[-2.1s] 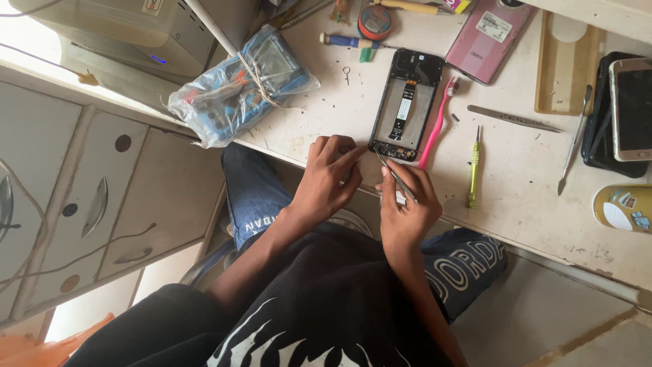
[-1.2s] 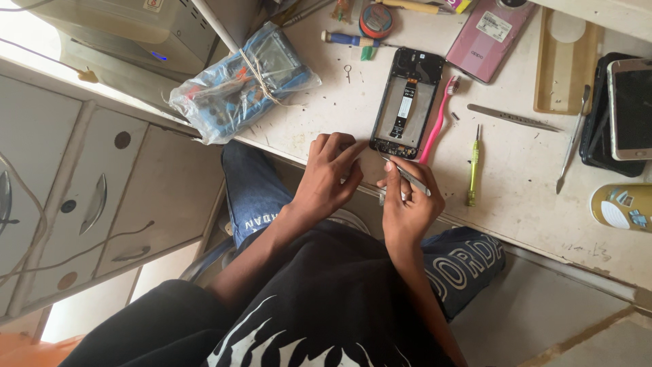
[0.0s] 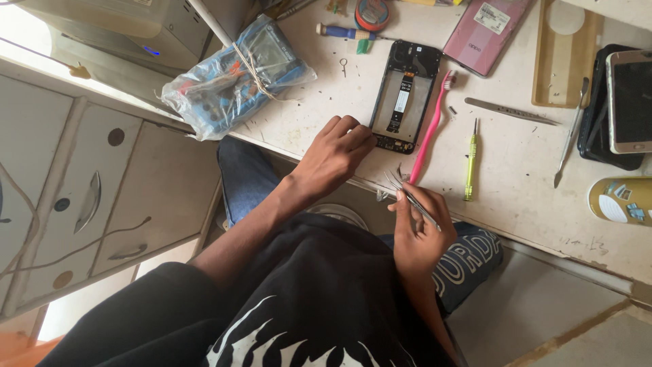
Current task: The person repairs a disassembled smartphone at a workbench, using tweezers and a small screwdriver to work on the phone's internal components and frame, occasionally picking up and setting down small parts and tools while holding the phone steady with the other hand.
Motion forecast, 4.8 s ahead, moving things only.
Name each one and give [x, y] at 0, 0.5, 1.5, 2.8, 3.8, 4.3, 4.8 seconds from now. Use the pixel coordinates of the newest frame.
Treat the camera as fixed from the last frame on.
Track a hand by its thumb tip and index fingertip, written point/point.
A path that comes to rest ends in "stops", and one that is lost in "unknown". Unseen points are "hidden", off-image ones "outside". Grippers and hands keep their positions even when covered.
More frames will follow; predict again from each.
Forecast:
curved metal tweezers: [417, 205] [416, 208] [389, 244] [389, 243] [396, 240] [403, 243] [399, 248]
left hand: [361, 156]/[371, 139] [358, 142]/[365, 132] [356, 202]/[365, 206] [362, 203]/[361, 207] [353, 205]/[359, 204] [347, 202]/[358, 202] [352, 206]/[354, 204]
right hand: [400, 194]/[405, 183] [399, 196]/[406, 185] [376, 232]/[376, 216] [373, 231]/[374, 218] [377, 230]/[379, 217] [382, 230]/[381, 216] [376, 231]/[378, 218]

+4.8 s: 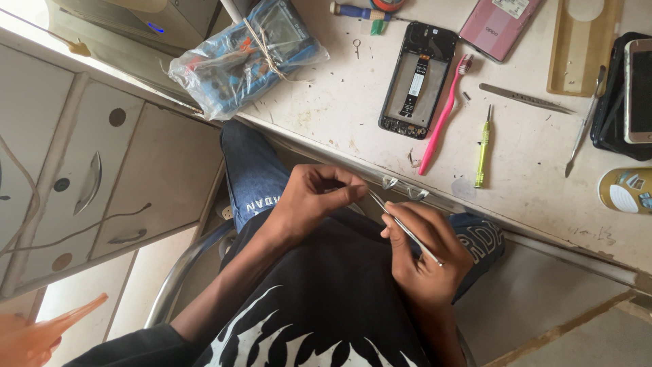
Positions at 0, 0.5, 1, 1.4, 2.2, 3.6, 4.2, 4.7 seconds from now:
curved metal tweezers: [410, 232] [408, 239] [428, 223] [445, 165] [438, 157] [433, 162] [427, 161] [418, 173]
left hand: [361, 192]/[363, 189] [362, 195]/[364, 193] [362, 192]/[364, 190] [360, 179]/[362, 175] [382, 161]/[399, 122] [378, 163]/[395, 122] [381, 164]/[405, 132] [382, 162]/[408, 130]
right hand: [387, 215]/[390, 202] [385, 218]/[388, 204] [406, 210]/[407, 196] [429, 152]/[428, 147] [420, 149]/[423, 141] [417, 150]/[422, 143] [414, 151]/[421, 143] [409, 164]/[419, 153]

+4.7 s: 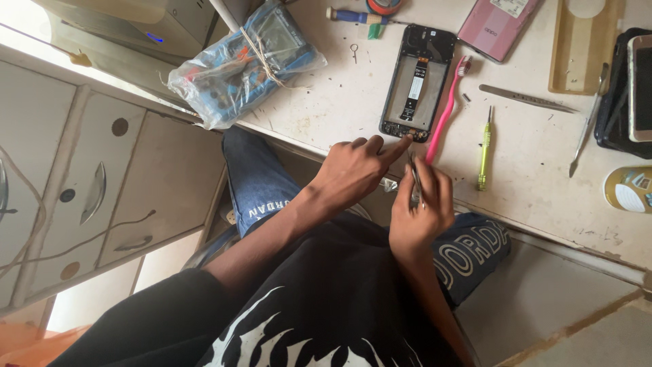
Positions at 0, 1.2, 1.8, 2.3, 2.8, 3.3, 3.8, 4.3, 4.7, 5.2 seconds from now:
curved metal tweezers: [417, 180] [439, 197] [519, 172] [514, 161] [517, 152] [520, 143] stops
yellow-green precision screwdriver: [485, 149] [485, 149] [485, 149] [485, 149] [499, 129] [527, 113] [499, 151] [431, 182] [426, 176] [429, 176]
left hand: [383, 165]/[408, 132] [378, 157]/[400, 125] [381, 147]/[398, 128] [381, 145]/[410, 128] [380, 143]/[410, 128] [381, 141]/[413, 131] [383, 142]/[413, 132] [379, 137]/[410, 131] stops
right hand: [410, 167]/[419, 156] [412, 179]/[423, 165] [505, 163]/[515, 148] [509, 160]/[517, 138] [491, 129]/[500, 132] [524, 113]/[532, 121] [490, 146]/[499, 138] [423, 178]/[425, 163] [417, 172]/[420, 158] [420, 170]/[422, 156]

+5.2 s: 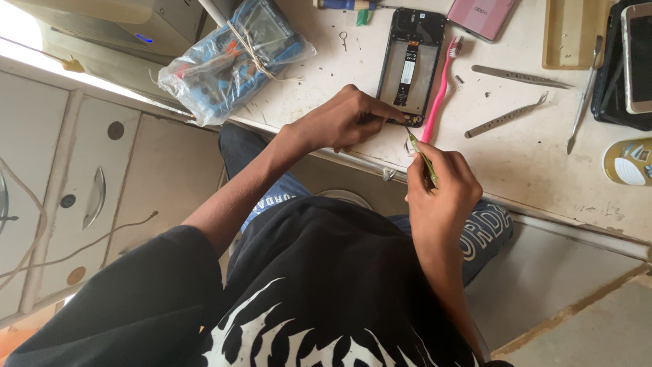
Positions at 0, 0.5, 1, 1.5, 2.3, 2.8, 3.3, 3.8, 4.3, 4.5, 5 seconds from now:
yellow-green precision screwdriver: [424, 159] [424, 158] [427, 153] [437, 117] [448, 134] [454, 132] [450, 134] [452, 136] [459, 120] [426, 107] [415, 102]
left hand: [377, 121]/[405, 118] [376, 120]/[404, 117] [375, 120]/[404, 117] [377, 120]/[396, 98] [387, 145]/[397, 119] [385, 148]/[401, 117] [389, 152]/[396, 119] [389, 152]/[400, 115] [387, 149]/[404, 116] stops
right hand: [416, 155]/[418, 142] [418, 153]/[420, 141] [420, 148]/[423, 136] [421, 114]/[426, 122] [437, 129]/[435, 125] [440, 127]/[437, 123] [437, 131]/[432, 126] [440, 132]/[439, 130] [452, 132]/[443, 118] [419, 125]/[418, 113] [409, 125]/[413, 119]

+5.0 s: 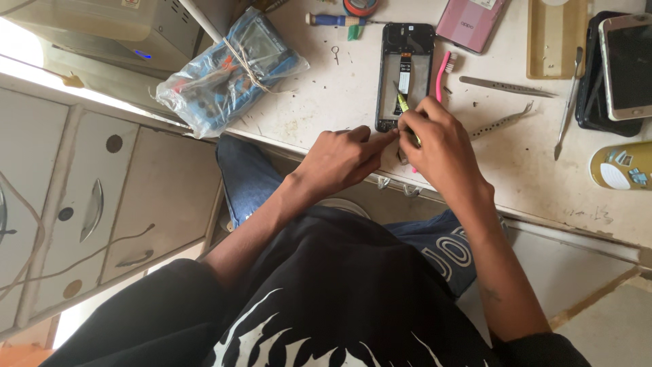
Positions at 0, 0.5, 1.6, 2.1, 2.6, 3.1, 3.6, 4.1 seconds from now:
yellow-green precision screwdriver: [406, 112] [423, 115] [400, 118] [404, 123] [387, 118] [392, 118] [390, 149] [395, 161]
black disassembled phone frame: [405, 79] [405, 78] [387, 83] stops
left hand: [377, 159]/[395, 130] [374, 160]/[394, 127] [340, 136]/[360, 113] [352, 149]/[369, 124] [346, 150]/[370, 128] [347, 157]/[359, 131] [374, 164]/[375, 149] [379, 176]/[379, 158]
right hand: [402, 134]/[406, 128] [411, 134]/[417, 126] [389, 139]/[395, 134] [389, 142]/[394, 136] [377, 134]/[380, 125] [381, 133]/[384, 126] [395, 153]/[389, 149] [398, 165]/[391, 160]

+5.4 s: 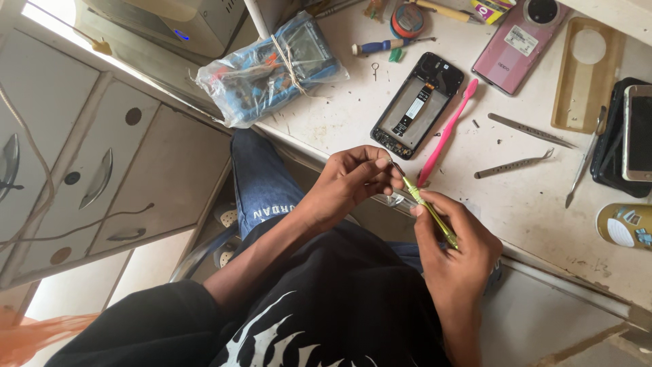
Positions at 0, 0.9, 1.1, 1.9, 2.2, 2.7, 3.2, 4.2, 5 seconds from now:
yellow-green precision screwdriver: [425, 205] [428, 208] [427, 209] [422, 213] [418, 208] [420, 189] [421, 177] [415, 163] [414, 164]
left hand: [380, 159]/[392, 164] [378, 164]/[389, 168] [380, 165]/[391, 167] [384, 162]/[394, 172] [386, 167]/[392, 174] [393, 163]/[399, 163] [393, 167]/[398, 170] [382, 179]/[397, 179] [367, 172]/[395, 148]
right hand: [422, 208]/[427, 192] [423, 210]/[427, 193] [423, 212]/[427, 194] [418, 212]/[426, 198] [414, 210]/[421, 194] [416, 193]/[420, 177] [416, 180]/[418, 163] [414, 172]/[416, 160] [408, 170]/[413, 157]

